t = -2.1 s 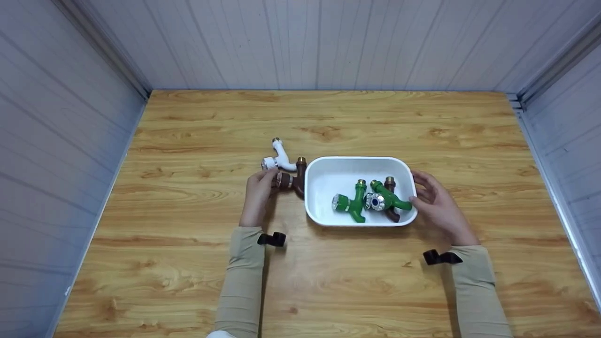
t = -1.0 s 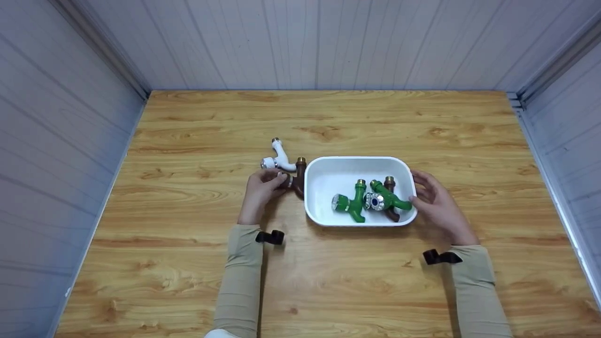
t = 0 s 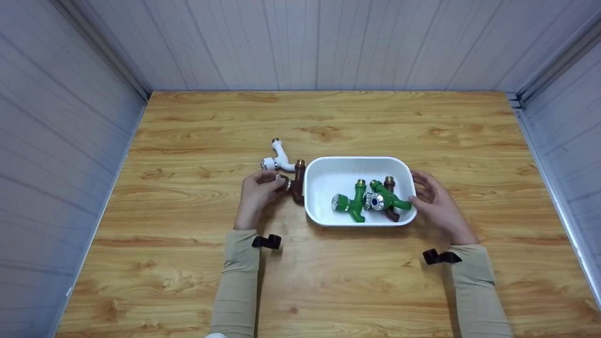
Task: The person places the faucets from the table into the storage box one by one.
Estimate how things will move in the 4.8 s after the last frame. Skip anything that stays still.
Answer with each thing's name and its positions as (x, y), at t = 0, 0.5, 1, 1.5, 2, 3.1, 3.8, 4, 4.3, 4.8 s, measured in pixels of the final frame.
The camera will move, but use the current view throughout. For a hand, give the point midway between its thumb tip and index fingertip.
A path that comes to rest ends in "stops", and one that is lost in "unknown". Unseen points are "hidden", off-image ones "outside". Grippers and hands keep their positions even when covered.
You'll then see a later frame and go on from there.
brown faucet: (296, 184) (289, 189) (282, 186) (297, 187) (316, 188) (341, 195) (347, 198) (349, 201) stops
left hand: (279, 176) (272, 181) (264, 180) (277, 182) (296, 182) (324, 189) (333, 190) (336, 192) (338, 193) (341, 194)

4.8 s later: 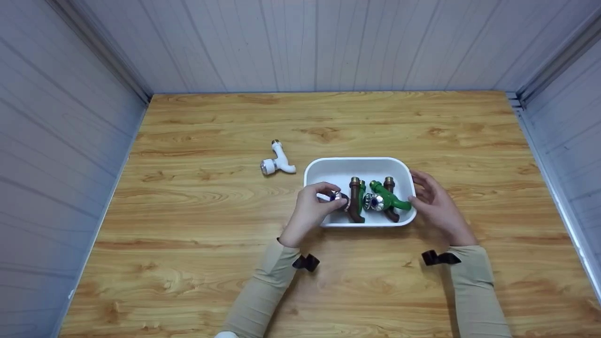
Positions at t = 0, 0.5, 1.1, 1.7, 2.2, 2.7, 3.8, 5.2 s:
left hand: (340, 194) (342, 197) (339, 201) (333, 193) (327, 189) (319, 187) (296, 190) (255, 172)

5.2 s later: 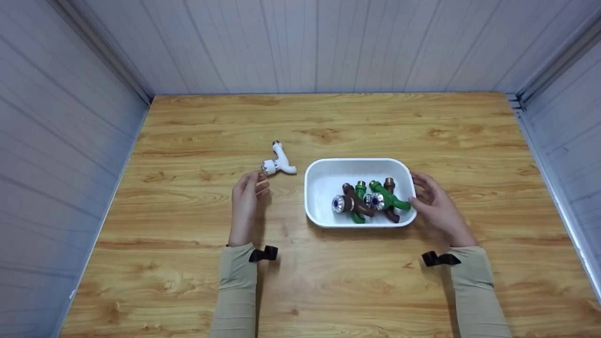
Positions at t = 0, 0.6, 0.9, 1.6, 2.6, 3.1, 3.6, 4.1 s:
left hand: (256, 172) (253, 167) (253, 166) (256, 163) (258, 160) (259, 159) (265, 163) (265, 164)

